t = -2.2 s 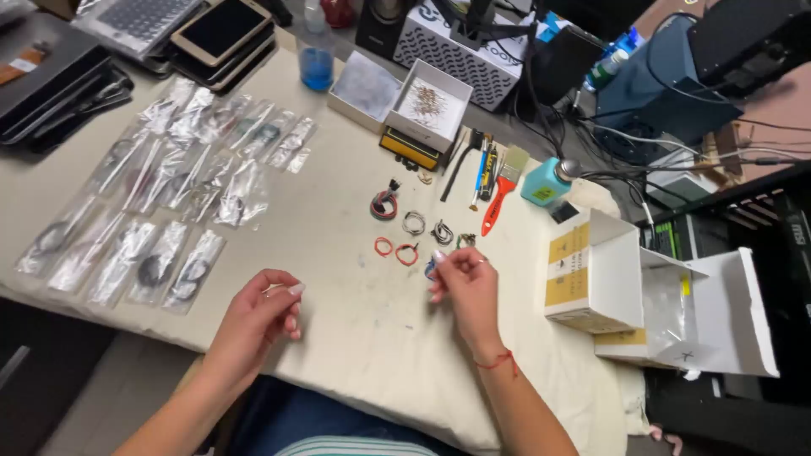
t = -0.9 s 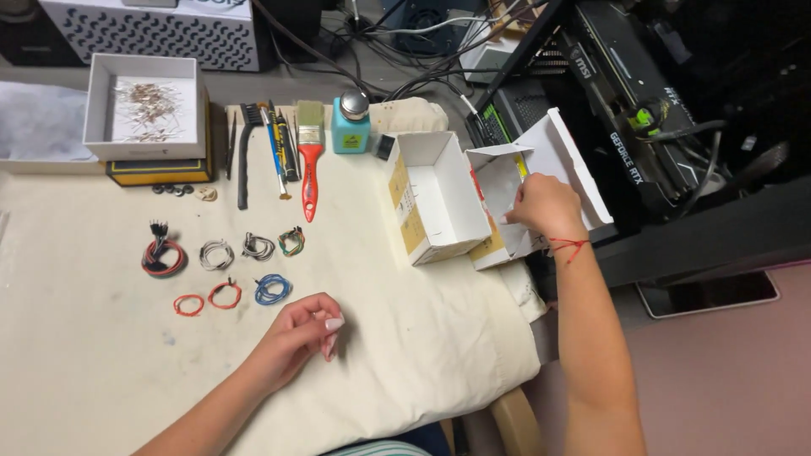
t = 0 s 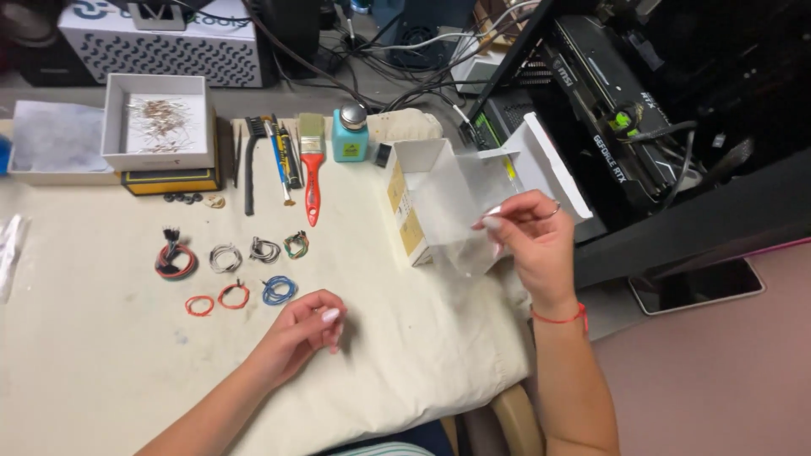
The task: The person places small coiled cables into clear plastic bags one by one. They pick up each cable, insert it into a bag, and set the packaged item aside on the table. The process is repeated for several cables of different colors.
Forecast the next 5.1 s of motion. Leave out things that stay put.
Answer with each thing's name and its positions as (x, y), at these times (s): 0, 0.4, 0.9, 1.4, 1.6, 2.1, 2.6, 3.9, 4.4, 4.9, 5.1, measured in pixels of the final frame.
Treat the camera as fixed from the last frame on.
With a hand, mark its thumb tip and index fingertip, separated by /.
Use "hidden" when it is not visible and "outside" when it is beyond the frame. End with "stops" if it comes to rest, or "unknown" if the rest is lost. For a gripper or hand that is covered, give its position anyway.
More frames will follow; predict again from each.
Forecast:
clear plastic bag: (464, 213) (314, 280) (249, 248) (219, 232) (213, 223) (268, 267) (273, 266) (271, 270) (205, 263) outside (38, 323)
clear plastic bag: (464, 218) (356, 300) (311, 267) (302, 248) (287, 240) (408, 248) (455, 215) hidden (437, 213) stops
left hand: (334, 315)/(342, 315) (265, 261)/(280, 256) (175, 228)/(181, 221) (158, 218)/(147, 239) (128, 212)/(134, 229) (168, 227)/(170, 228) (174, 226)/(178, 228) (204, 246)/(196, 240) (210, 258)/(183, 263) outside (90, 350)/(103, 354)
right hand: (489, 218)/(498, 219) (339, 271)/(339, 257) (330, 276)/(324, 271) (344, 227)/(343, 232) (341, 225)/(331, 230) (448, 232)/(433, 234) (500, 247)/(492, 227) (388, 200)/(372, 173) (194, 243)/(205, 243) (85, 250)/(68, 244) (172, 278)/(163, 270)

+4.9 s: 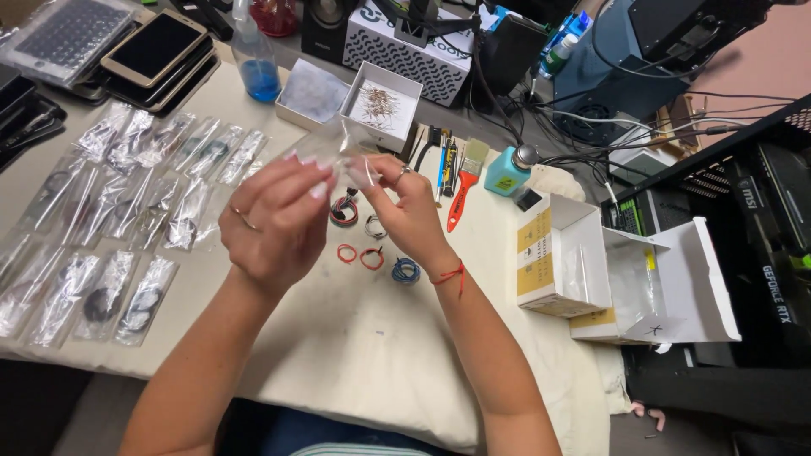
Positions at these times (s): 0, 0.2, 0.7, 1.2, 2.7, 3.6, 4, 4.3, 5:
clear plastic bag: (323, 158) (285, 213) (285, 248) (292, 263) (286, 268) (359, 315) (440, 251) (477, 233) (491, 212)
multicolored coiled cable with black connectors: (343, 210) (343, 210) (347, 215) (370, 286) (326, 305) (345, 345) (413, 309) (420, 292) (428, 272)
left hand: (342, 177)/(335, 188) (328, 246)/(330, 253) (311, 304)/(320, 288) (328, 321)/(326, 319) (327, 341)/(343, 312) (367, 285)/(383, 247) (410, 316)/(425, 288) (426, 280)/(431, 272) (425, 295)/(423, 258)
right hand: (357, 177)/(349, 168) (357, 224)/(353, 215) (347, 231)/(353, 226) (376, 293)/(379, 293) (348, 325)/(346, 309) (401, 296)/(410, 297) (488, 243)/(496, 252) (512, 236)/(573, 206) (454, 261)/(457, 258)

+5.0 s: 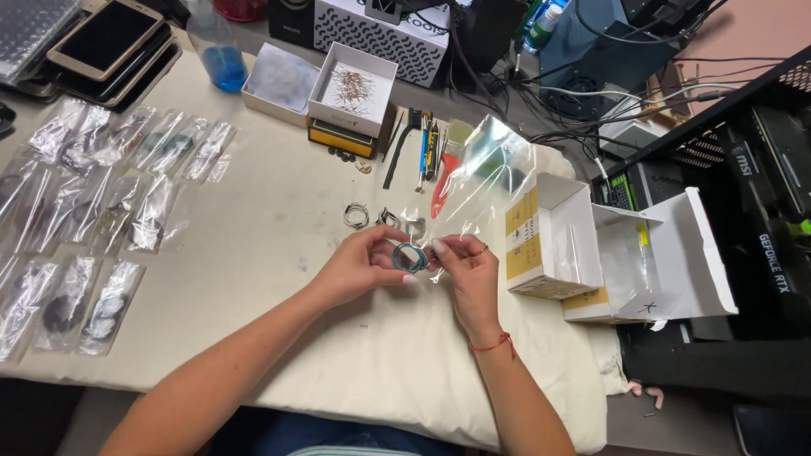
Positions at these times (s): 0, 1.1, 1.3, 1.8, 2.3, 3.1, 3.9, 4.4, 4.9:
clear plastic bag: (471, 190) (441, 237) (443, 238) (430, 229) (419, 254) (423, 236) (419, 235) (421, 241) (410, 280)
multicolored coiled cable with black connectors: (411, 257) (413, 268) (416, 277) (408, 271) (403, 268) (406, 258) (411, 254) (416, 255) (417, 260)
left hand: (406, 281)/(404, 242) (414, 272)/(420, 261) (417, 283)/(428, 260) (409, 258)/(415, 249) (403, 241)/(411, 239) (391, 237)/(372, 224) (390, 250)/(399, 224) (383, 242)/(393, 236) (392, 239)/(389, 241)
right hand: (435, 243)/(439, 240) (460, 242)/(443, 256) (466, 241)/(447, 255) (445, 246)/(437, 252) (440, 254)/(438, 251) (432, 253)/(475, 206) (435, 258)/(443, 232) (452, 255)/(449, 249) (454, 251)/(448, 252)

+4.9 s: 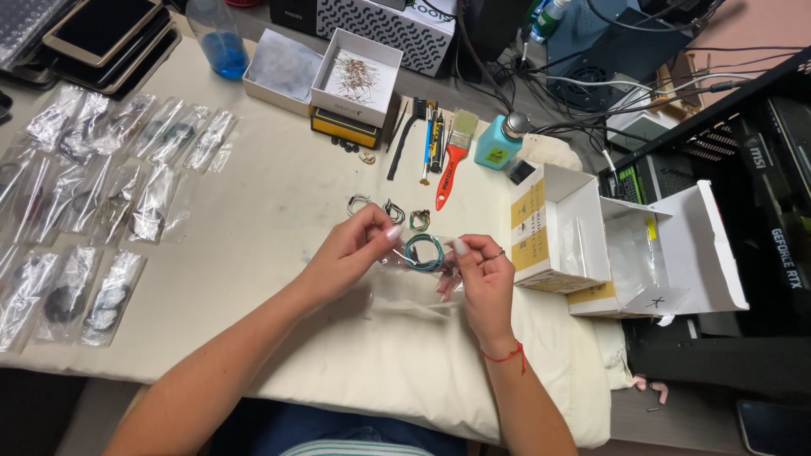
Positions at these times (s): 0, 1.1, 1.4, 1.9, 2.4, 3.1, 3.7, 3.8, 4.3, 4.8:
clear plastic bag: (416, 272) (410, 273) (410, 265) (408, 275) (399, 282) (405, 267) (405, 263) (405, 261) (411, 253) (411, 267)
multicolored coiled cable with black connectors: (423, 252) (410, 241) (415, 240) (416, 249) (412, 256) (410, 249) (413, 250) (413, 251) (416, 247) (420, 256)
left hand: (398, 231)/(394, 233) (407, 266)/(403, 234) (408, 262)/(405, 234) (407, 261)/(410, 241) (405, 239)/(416, 243) (402, 264)/(398, 226) (406, 271)/(398, 240) (406, 269)/(397, 238) (408, 269)/(405, 245) (403, 251)/(412, 245)
right hand: (461, 244)/(455, 245) (437, 253)/(438, 257) (450, 249)/(435, 257) (425, 266)/(433, 247) (419, 271)/(422, 252) (448, 256)/(441, 241) (410, 276)/(428, 235) (416, 274)/(428, 241) (426, 262)/(430, 240) (426, 271)/(430, 246)

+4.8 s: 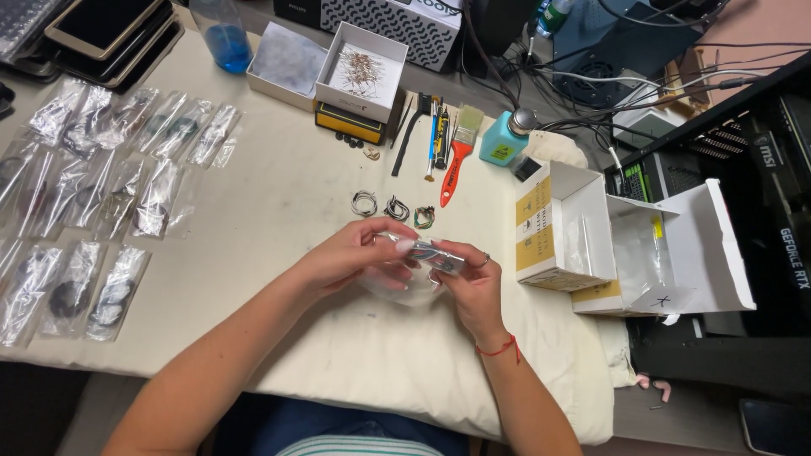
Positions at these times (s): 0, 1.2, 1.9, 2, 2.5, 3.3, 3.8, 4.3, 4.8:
clear plastic bag: (416, 262) (416, 252) (420, 254) (417, 253) (419, 250) (405, 239) (257, 151) (238, 132) (244, 136)
multicolored coiled cable with black connectors: (424, 252) (419, 248) (424, 253) (425, 249) (417, 250) (406, 241) (261, 152) (243, 134) (246, 136)
left hand: (409, 247)/(417, 240) (410, 258)/(409, 229) (395, 258)/(414, 235) (394, 252)/(412, 234) (405, 225)/(408, 201) (399, 255)/(399, 228) (240, 154)/(219, 153) (222, 146)/(205, 153) (274, 170)/(254, 173)
right hand: (430, 267)/(435, 242) (426, 263)/(437, 238) (439, 252)/(443, 250) (434, 257)/(443, 253) (432, 256)/(448, 249) (419, 237)/(423, 216) (260, 140)/(283, 125) (245, 119)/(269, 113) (443, 186)/(450, 177)

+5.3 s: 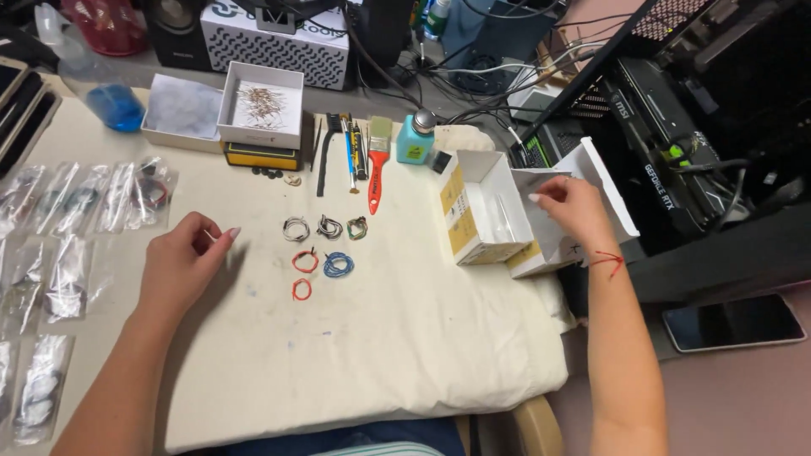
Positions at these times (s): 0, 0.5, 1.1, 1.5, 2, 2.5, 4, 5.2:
clear plastic bag: (497, 215) (496, 212) (420, 245) (355, 254) (331, 275) (322, 243) (315, 221) (200, 180)
left hand: (232, 234)/(215, 246) (233, 235)/(215, 248) (342, 288)/(336, 222) (328, 271)/(326, 263) (306, 276)/(308, 261) (253, 217)/(253, 214) (240, 204)/(224, 208) (225, 196)/(183, 187)
right hand: (533, 197)/(539, 197) (515, 204)/(512, 207) (439, 218)/(427, 214) (403, 209)/(364, 211) (366, 284)/(336, 239) (378, 268)/(383, 263) (378, 229)/(373, 226) (236, 223)/(240, 189)

